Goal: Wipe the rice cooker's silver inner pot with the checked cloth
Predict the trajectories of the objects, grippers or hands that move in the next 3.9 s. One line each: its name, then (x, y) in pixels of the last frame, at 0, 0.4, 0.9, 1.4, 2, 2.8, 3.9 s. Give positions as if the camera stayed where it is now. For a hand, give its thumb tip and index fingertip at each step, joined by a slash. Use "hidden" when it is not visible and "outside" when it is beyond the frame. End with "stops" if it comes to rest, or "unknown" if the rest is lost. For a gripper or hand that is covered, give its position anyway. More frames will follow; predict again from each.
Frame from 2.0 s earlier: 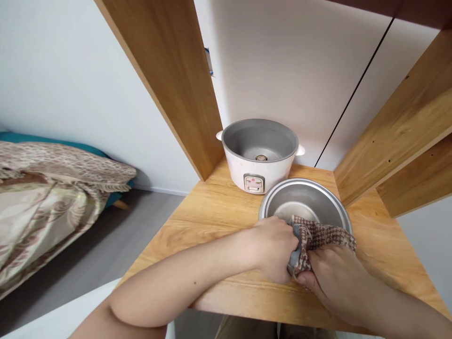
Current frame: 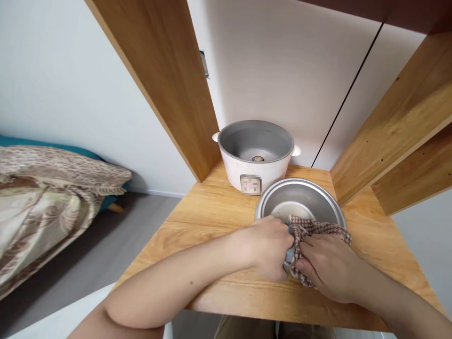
right hand: (298, 259)/(304, 264) (295, 257)/(298, 264) (295, 256)/(297, 264) (299, 251)/(300, 263) (301, 252)/(303, 263) (299, 252)/(300, 263) (303, 252)/(308, 263)

